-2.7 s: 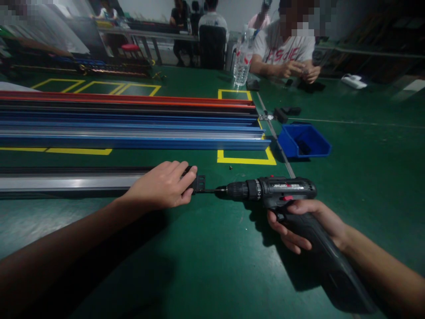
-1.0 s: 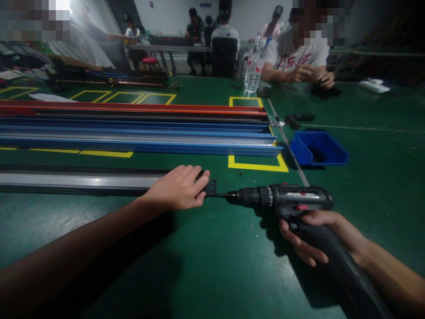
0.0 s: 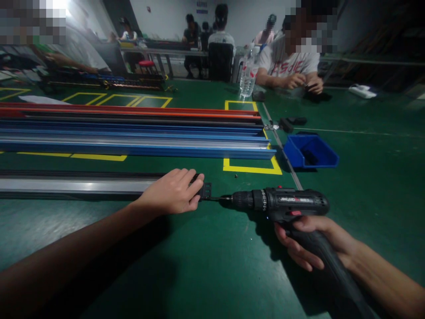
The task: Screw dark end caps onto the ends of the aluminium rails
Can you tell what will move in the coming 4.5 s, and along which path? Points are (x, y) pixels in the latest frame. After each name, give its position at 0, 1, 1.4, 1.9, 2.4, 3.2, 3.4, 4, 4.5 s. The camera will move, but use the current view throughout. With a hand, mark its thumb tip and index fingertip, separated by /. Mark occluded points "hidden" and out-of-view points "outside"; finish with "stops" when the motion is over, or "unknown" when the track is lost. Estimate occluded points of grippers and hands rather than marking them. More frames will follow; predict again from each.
right hand: (295, 223)/(282, 237) (296, 225)/(280, 235) (294, 222)/(278, 233) (294, 221)/(279, 233) (292, 220)/(277, 232) stops

